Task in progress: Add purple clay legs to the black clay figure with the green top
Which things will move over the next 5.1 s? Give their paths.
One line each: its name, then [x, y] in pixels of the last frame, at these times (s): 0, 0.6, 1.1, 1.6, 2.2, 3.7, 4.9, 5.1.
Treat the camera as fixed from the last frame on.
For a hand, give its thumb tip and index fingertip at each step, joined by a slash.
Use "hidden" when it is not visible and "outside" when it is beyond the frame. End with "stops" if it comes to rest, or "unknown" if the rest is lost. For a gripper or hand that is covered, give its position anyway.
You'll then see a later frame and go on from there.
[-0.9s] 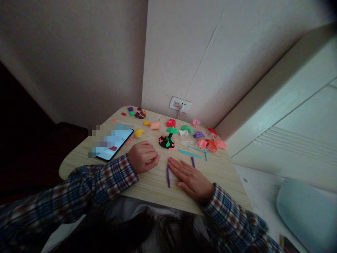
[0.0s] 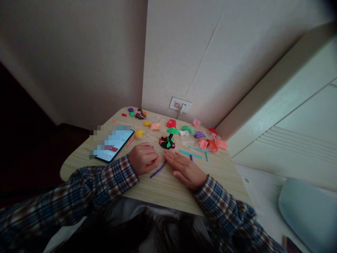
purple clay strip: [192, 159] [192, 159] [193, 155] [184, 170] hidden hidden hidden [178, 158]
left hand: [161, 157]/[155, 162] [160, 160]/[155, 164] [163, 165]/[155, 165] [165, 171]/[156, 172] [164, 167]/[155, 171] [164, 167]/[155, 171] [164, 167]/[157, 170] [165, 170]/[172, 166]
right hand: [172, 175]/[164, 157] [170, 174]/[163, 156] [190, 157]/[190, 154] [190, 162]/[183, 159] [181, 189]/[178, 164] [179, 189]/[178, 163] [177, 182]/[177, 161] [176, 181]/[178, 160]

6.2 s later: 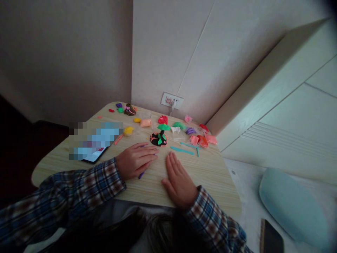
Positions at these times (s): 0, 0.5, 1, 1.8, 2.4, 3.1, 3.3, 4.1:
purple clay strip: hidden hidden [170, 155] [170, 154] [182, 154] [171, 154] [174, 164] [174, 164]
right hand: [163, 179]/[167, 157] [166, 177]/[169, 156] [162, 181]/[166, 158] [165, 180]/[166, 158] [173, 173]/[176, 154] [172, 178]/[172, 156] [180, 167]/[180, 151] [185, 165]/[185, 150]

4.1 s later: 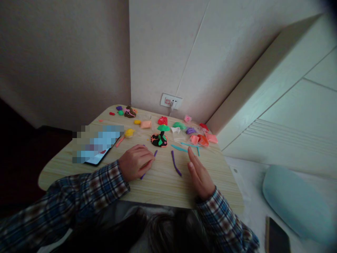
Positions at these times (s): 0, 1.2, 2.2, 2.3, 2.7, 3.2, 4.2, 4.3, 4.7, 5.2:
purple clay strip: [175, 164] [178, 164] [182, 166] [182, 161] [180, 162] [183, 170] [180, 159] [181, 160] [177, 166] [179, 165]
right hand: [186, 165]/[185, 150] [187, 160]/[185, 159] [169, 188]/[168, 166] [169, 182]/[167, 162] [170, 181]/[167, 162] [171, 199]/[170, 172] [165, 180]/[164, 160] [165, 181]/[163, 161] [182, 172]/[179, 153] [187, 178]/[186, 158]

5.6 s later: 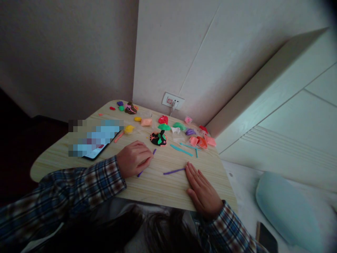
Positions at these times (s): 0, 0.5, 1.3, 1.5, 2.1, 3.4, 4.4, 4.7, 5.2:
purple clay strip: [178, 171] [178, 172] [178, 165] [179, 168] [178, 168] [175, 165] [175, 164] stops
right hand: [187, 188]/[187, 167] [188, 189]/[187, 168] [166, 188]/[166, 165] [167, 194]/[167, 170] [184, 187]/[184, 166] [189, 182]/[188, 162] [183, 172]/[180, 160] [178, 161]/[178, 163] [179, 164]/[178, 162]

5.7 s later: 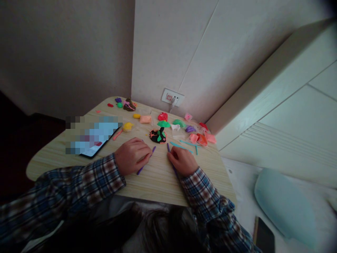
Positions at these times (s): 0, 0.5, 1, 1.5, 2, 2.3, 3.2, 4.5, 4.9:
purple clay strip: [172, 162] [170, 162] [168, 161] [168, 163] [166, 161] [167, 160] [178, 153] [169, 161] [170, 160]
black clay figure with green top: [159, 134] [159, 134] [159, 134] [159, 134] [159, 134] [159, 133] [159, 134] [163, 127] [164, 128]
left hand: [151, 154]/[151, 157] [151, 154]/[151, 157] [151, 154]/[151, 157] [152, 137]/[150, 136] [159, 131]/[153, 121] [163, 131]/[157, 116] [162, 131]/[159, 116] [164, 125]/[161, 109] [166, 125]/[162, 110]
right hand: [169, 154]/[171, 159] [166, 152]/[169, 157] [165, 153]/[169, 157] [164, 148]/[165, 151] [165, 148]/[166, 154] [165, 147]/[166, 153] [178, 155]/[176, 153] [164, 140]/[164, 142] [165, 140]/[164, 142]

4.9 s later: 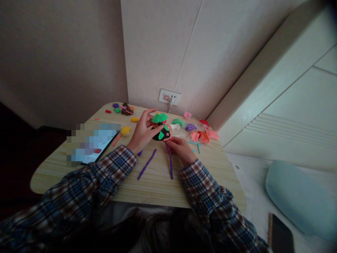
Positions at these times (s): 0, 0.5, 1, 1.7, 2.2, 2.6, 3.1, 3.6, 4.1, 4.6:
black clay figure with green top: [162, 129] [161, 130] [162, 132] [163, 132] [163, 132] [162, 132] [162, 132] [163, 132] [163, 132] [163, 136]
left hand: [163, 126]/[158, 111] [164, 128]/[159, 112] [165, 129]/[162, 113] [165, 131]/[164, 113] [165, 131]/[164, 113] [165, 130]/[164, 112] [166, 130]/[164, 112] [166, 130]/[164, 113] [165, 131]/[164, 116] [165, 134]/[164, 119]
right hand: [164, 141]/[164, 143] [167, 141]/[165, 141] [166, 140]/[165, 143] [165, 140]/[165, 144] [166, 140]/[166, 141] [166, 141]/[165, 144] [166, 140]/[164, 144] [164, 149]/[165, 143] [168, 162]/[170, 147] [170, 164]/[172, 148]

